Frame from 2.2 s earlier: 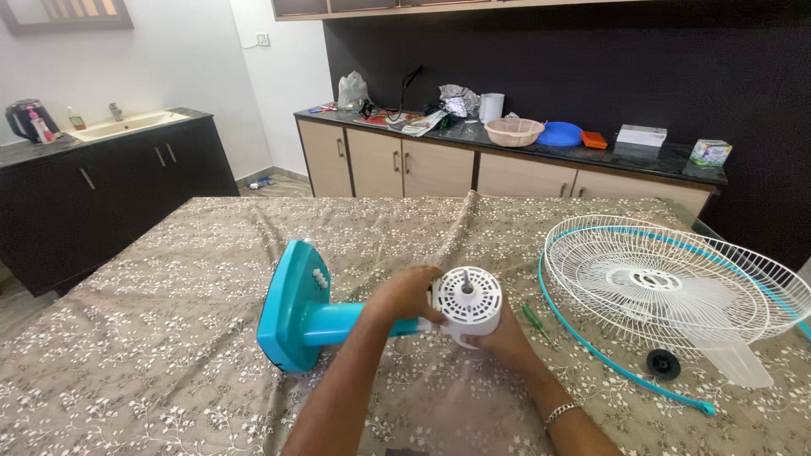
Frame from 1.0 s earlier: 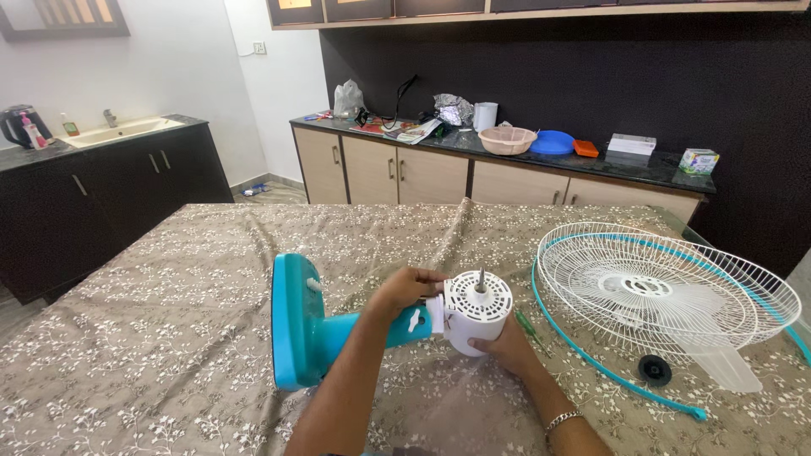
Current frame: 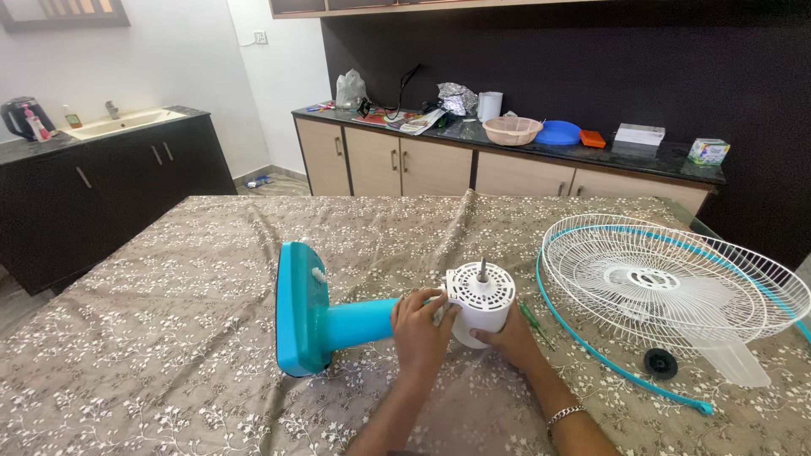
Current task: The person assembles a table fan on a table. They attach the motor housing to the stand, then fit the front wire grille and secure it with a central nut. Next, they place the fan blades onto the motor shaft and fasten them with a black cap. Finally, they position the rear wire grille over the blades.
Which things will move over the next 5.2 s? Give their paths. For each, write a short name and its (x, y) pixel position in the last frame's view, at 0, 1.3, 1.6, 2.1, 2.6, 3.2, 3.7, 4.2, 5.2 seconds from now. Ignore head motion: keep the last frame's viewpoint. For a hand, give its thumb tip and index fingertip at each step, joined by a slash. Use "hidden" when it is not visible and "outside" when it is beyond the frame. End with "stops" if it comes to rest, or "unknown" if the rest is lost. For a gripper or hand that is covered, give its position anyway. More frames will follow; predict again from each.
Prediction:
teal fan stand with white motor housing: (373, 320) (366, 332) (364, 320) (364, 311) (369, 333) (360, 328) (364, 329) (351, 327) (350, 327)
left hand: (454, 309)/(445, 297) (436, 332)/(441, 280) (427, 321)/(449, 276) (428, 314)/(447, 272) (452, 308)/(466, 268) (460, 326)/(454, 272) (479, 303)/(459, 269) (450, 305)/(441, 275) (462, 315)/(450, 238)
right hand: (470, 333)/(493, 293) (457, 313)/(480, 291) (448, 310)/(484, 290) (452, 308)/(481, 289) (468, 301)/(503, 288) (468, 299)/(499, 288) (458, 324)/(495, 293) (452, 329)/(470, 298) (452, 304)/(486, 260)

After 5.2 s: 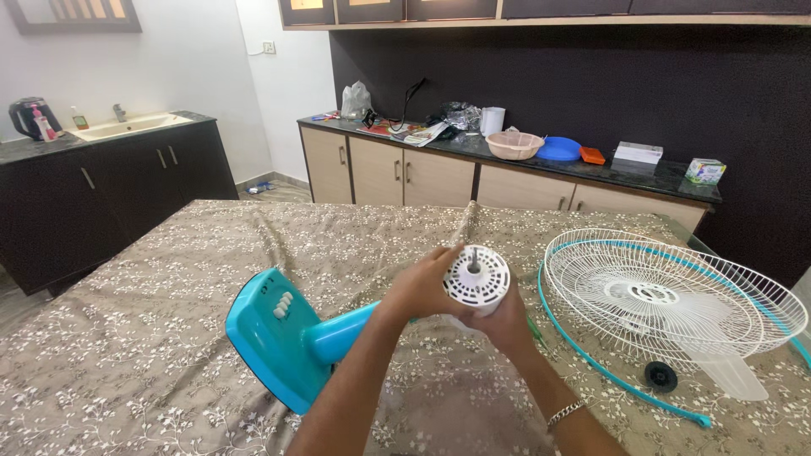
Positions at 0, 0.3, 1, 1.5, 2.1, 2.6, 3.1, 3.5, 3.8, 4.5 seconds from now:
teal fan stand with white motor housing: (355, 329) (351, 336) (357, 340) (361, 344) (363, 343) (363, 345) (360, 342) (358, 343) (363, 339) (377, 331)
left hand: (467, 320)/(456, 243) (469, 325)/(446, 256) (471, 324)/(436, 264) (490, 330)/(454, 266) (488, 331)/(458, 267) (482, 330)/(459, 267) (477, 326)/(448, 262) (474, 329)/(444, 265) (475, 333)/(457, 264) (469, 324)/(447, 293)
right hand: (456, 309)/(490, 266) (448, 335)/(478, 281) (456, 336)/(493, 279) (454, 344)/(487, 288) (455, 350)/(490, 294) (517, 319)/(522, 298) (455, 353)/(491, 295) (454, 350)/(487, 296) (457, 330)/(478, 296) (464, 331)/(505, 293)

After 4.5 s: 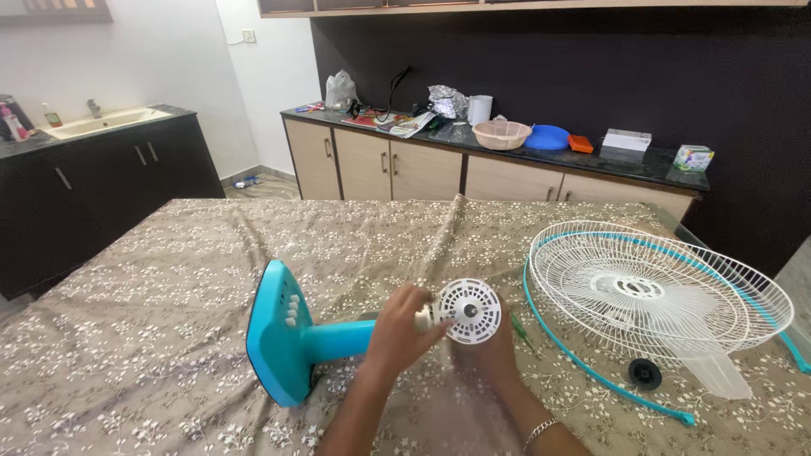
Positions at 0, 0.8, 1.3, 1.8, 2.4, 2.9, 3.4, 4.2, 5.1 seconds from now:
teal fan stand with white motor housing: (357, 337) (361, 317) (361, 311) (362, 312) (361, 309) (362, 310) (363, 310) (364, 308) (356, 295)
white wire grille with perforated hub: (639, 288) (639, 288) (639, 288) (639, 288) (639, 288) (639, 288) (640, 288) (597, 256) (463, 197)
left hand: (452, 328)/(429, 296) (354, 306)/(364, 307) (357, 309)/(356, 319) (444, 340)/(429, 293) (469, 352)/(426, 290) (467, 348)/(432, 288) (464, 348)/(441, 296) (464, 342)/(439, 295) (446, 296)/(422, 262)
right hand: (449, 334)/(490, 293) (446, 335)/(490, 292) (448, 337)/(490, 296) (449, 340)/(494, 293) (455, 340)/(492, 293) (469, 335)/(490, 295) (564, 294)/(578, 277) (576, 282)/(581, 271) (503, 313)/(501, 317)

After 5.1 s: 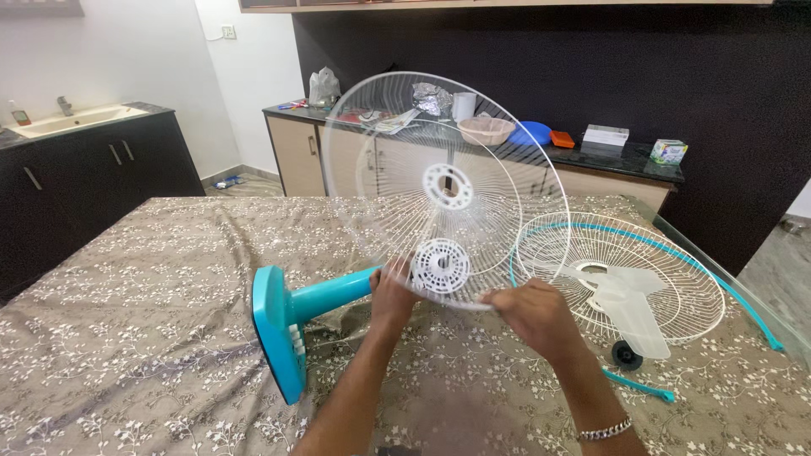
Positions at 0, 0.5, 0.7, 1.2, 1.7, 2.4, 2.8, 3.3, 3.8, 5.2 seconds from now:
white wire grille with perforated hub: (447, 187) (439, 231) (438, 247) (440, 273) stops
left hand: (434, 287)/(409, 255) (405, 249)/(406, 245) (406, 248)/(407, 243) (403, 267)/(405, 262) (390, 275)/(392, 269) (334, 266)/(333, 250) (333, 277)/(331, 254) (331, 273)/(326, 249) (330, 276)/(320, 250) (441, 282)/(441, 274)
right hand: (489, 299)/(487, 304) (490, 337)/(488, 334) (489, 339)/(487, 339) (469, 323)/(468, 292) (444, 290)/(440, 277) (443, 277)/(440, 268) (443, 278)/(439, 269) (443, 278)/(438, 270) (442, 277)/(439, 270) (547, 260)/(551, 253)

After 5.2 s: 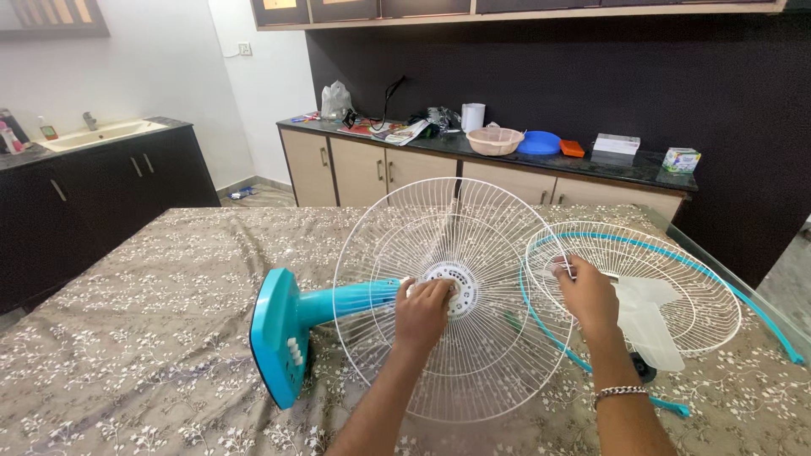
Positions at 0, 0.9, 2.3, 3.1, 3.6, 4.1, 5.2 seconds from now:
white plastic ring nut: hidden hidden (563, 255) (451, 290) (446, 294) (447, 296) (454, 298)
left hand: (451, 292)/(451, 284) (446, 287)/(447, 283) (453, 298)/(452, 290) (446, 298)/(446, 284) (446, 293)/(443, 286) (452, 316)/(445, 286) (452, 298)/(451, 291)
right hand: (557, 271)/(561, 264) (591, 317)/(600, 314) (573, 252)/(561, 254) (463, 282)/(460, 275) (455, 295)/(453, 281) (453, 295)/(453, 286) (558, 268)/(568, 244)

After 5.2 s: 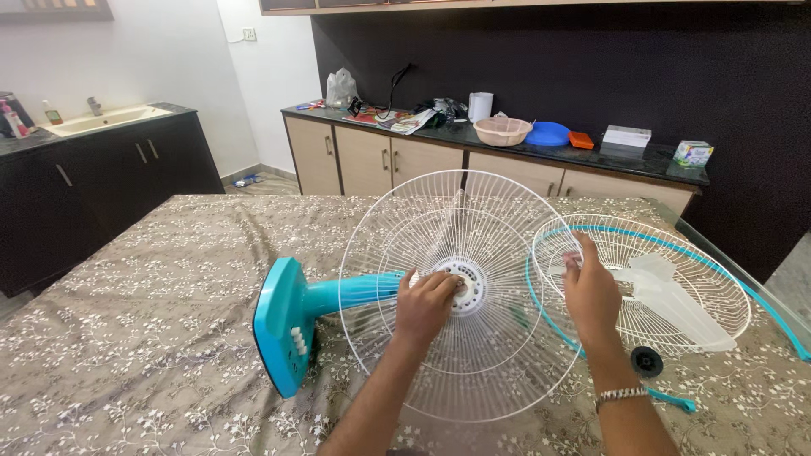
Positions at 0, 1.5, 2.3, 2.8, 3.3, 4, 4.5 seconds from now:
right hand: (567, 260)/(578, 235) (452, 303)/(460, 268) (453, 305)/(457, 269) (448, 303)/(461, 269) (452, 303)/(456, 267) (446, 308)/(465, 254) (451, 302)/(471, 271)

